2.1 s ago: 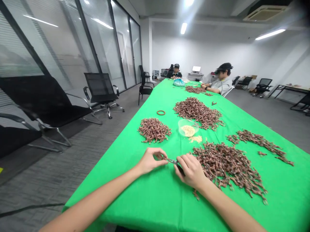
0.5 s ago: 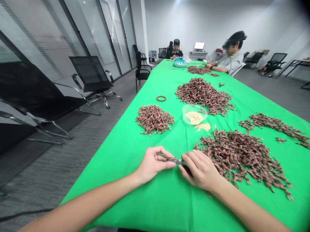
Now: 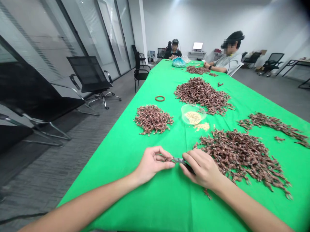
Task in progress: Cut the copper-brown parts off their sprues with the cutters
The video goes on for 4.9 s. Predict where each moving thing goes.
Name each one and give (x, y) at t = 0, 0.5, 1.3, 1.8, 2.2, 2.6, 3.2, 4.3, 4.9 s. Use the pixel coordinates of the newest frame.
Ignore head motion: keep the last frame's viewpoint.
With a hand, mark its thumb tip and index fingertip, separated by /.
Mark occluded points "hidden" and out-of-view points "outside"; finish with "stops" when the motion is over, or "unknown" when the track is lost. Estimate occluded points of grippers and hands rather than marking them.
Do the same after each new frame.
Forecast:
black-handled cutters: (183, 162) (182, 163) (182, 164) (191, 156) (198, 154) (187, 166) (185, 161) (181, 169) (182, 171)
copper-brown plastic part: (169, 159) (169, 160) (169, 160) (170, 159) (169, 153) (149, 124) hidden hidden hidden
left hand: (174, 168)/(168, 160) (175, 168)/(169, 160) (175, 167)/(168, 161) (174, 166)/(167, 159) (172, 157)/(166, 154) (155, 124)/(151, 121) (177, 161)/(176, 158) (175, 171)/(170, 173) (175, 175)/(172, 179)
right hand: (183, 164)/(182, 158) (181, 166)/(182, 160) (180, 167)/(181, 161) (189, 159)/(188, 152) (199, 155)/(194, 153) (185, 173)/(182, 167) (184, 168)/(180, 161) (180, 175)/(176, 156) (181, 177)/(178, 169)

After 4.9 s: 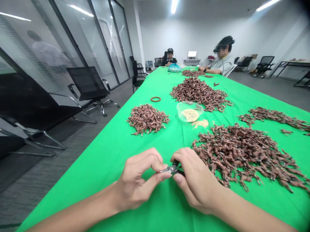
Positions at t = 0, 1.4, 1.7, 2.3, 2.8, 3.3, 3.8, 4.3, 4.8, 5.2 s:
black-handled cutters: (175, 169) (206, 138) (203, 140) (186, 158) (187, 157) (184, 158) (186, 157) (185, 160) (182, 163) (182, 165)
copper-brown plastic part: hidden hidden (197, 178) (168, 165) (182, 177) (179, 178) (169, 157) (166, 153) (165, 156) (164, 160)
left hand: (167, 175)/(161, 180) (214, 197)/(208, 179) (193, 179)/(197, 180) (164, 162)/(179, 155) (182, 198)/(183, 175) (175, 177)/(180, 181) (169, 157)/(172, 157) (167, 155)/(170, 154) (171, 165)/(172, 161) (171, 169)/(171, 163)
right hand: (175, 177)/(171, 168) (211, 134)/(211, 150) (206, 137)/(203, 150) (189, 155)/(186, 160) (188, 154)/(186, 159) (186, 155)/(185, 162) (185, 161)/(184, 162) (183, 166)/(182, 163) (182, 168)/(180, 163) (181, 170)/(179, 165)

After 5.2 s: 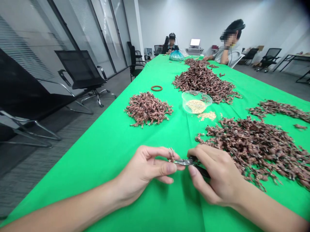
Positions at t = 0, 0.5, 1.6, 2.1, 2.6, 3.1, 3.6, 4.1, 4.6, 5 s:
copper-brown plastic part: (171, 157) (171, 158) (170, 157) (172, 159) (172, 159) (170, 166) (173, 167) (171, 162) stops
left hand: (181, 169)/(179, 161) (181, 171)/(179, 165) (179, 170)/(176, 158) (180, 174)/(176, 162) (181, 173)/(177, 166) (177, 162)/(181, 166) (181, 175)/(177, 163) (178, 171)/(176, 159) stops
right hand: (191, 169)/(188, 162) (190, 170)/(188, 168) (193, 164)/(190, 158) (190, 169)/(190, 158) (188, 169)/(191, 156) (190, 168)/(194, 156) (189, 169)/(192, 158) (186, 168)/(186, 169) stops

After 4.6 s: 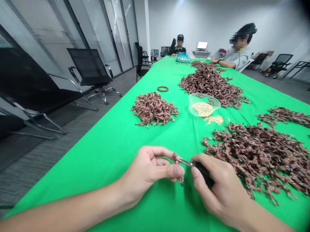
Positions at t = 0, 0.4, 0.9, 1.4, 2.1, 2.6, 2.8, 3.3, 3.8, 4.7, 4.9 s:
left hand: (187, 175)/(180, 162) (188, 176)/(182, 163) (188, 180)/(182, 164) (189, 178)/(182, 164) (186, 173)/(181, 159) (186, 175)/(182, 160) (187, 178)/(183, 160) (187, 178)/(185, 161) (189, 183)/(185, 163) (185, 169)/(181, 153) (185, 170)/(180, 154)
right hand: (192, 172)/(191, 172) (193, 172)/(193, 172) (192, 174)/(191, 173) (191, 173)/(192, 175) (195, 172)/(193, 166) (193, 174)/(196, 161) (193, 174)/(196, 159) (192, 175)/(197, 162) (191, 175)/(197, 160) (198, 170)/(199, 161) (197, 171)/(197, 162)

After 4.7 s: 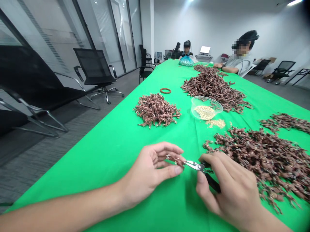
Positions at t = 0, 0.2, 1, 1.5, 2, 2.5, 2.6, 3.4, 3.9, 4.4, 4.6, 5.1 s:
black-handled cutters: (203, 168) (203, 168) (198, 170) (199, 170) (198, 170) (198, 171) (198, 171) (206, 161) (218, 148) (218, 149) (230, 145) (244, 131)
copper-brown plastic part: (176, 160) (177, 161) (175, 163) (174, 162) (174, 163) (175, 163) (175, 163) (174, 157) (165, 138) hidden hidden hidden
left hand: (187, 171)/(183, 155) (187, 171)/(183, 156) (187, 172)/(182, 157) (189, 172)/(184, 159) (188, 171)/(185, 162) (188, 172)/(185, 162) (188, 173)/(184, 162) (183, 165)/(178, 154) (173, 145)/(174, 140) (161, 89)/(154, 81) (170, 81)/(167, 80) (226, 159)/(211, 149)
right hand: (200, 172)/(201, 163) (199, 173)/(199, 165) (196, 174)/(198, 181) (196, 174)/(200, 182) (195, 175)/(199, 183) (195, 177)/(195, 181) (195, 177)/(196, 181) (204, 164)/(203, 169) (215, 150)/(211, 152) (213, 151)/(211, 152) (226, 145)/(221, 151) (248, 133)/(235, 142)

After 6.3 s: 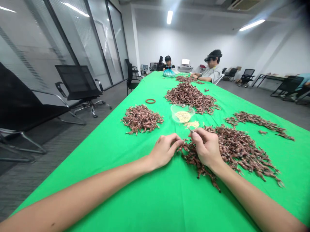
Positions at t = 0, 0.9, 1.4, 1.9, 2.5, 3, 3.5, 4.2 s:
black-handled cutters: (193, 133) (186, 144) (188, 144) (191, 143) (194, 137) (193, 139) (180, 155) (183, 155)
copper-brown plastic part: (183, 144) (174, 141) (174, 142) (174, 141) (173, 137) (175, 136) (167, 154) (167, 156)
left hand: (185, 141)/(183, 148) (177, 133)/(175, 140) (177, 132)/(175, 139) (177, 133)/(174, 142) (175, 131)/(171, 135) (178, 139)/(175, 135) (166, 158)/(169, 154) (171, 162)/(174, 156)
right hand: (193, 134)/(190, 139) (178, 147)/(180, 150) (177, 151)/(183, 151) (178, 148)/(182, 146) (185, 136)/(189, 140) (186, 139)/(186, 141) (170, 157)/(170, 163) (173, 154)/(171, 161)

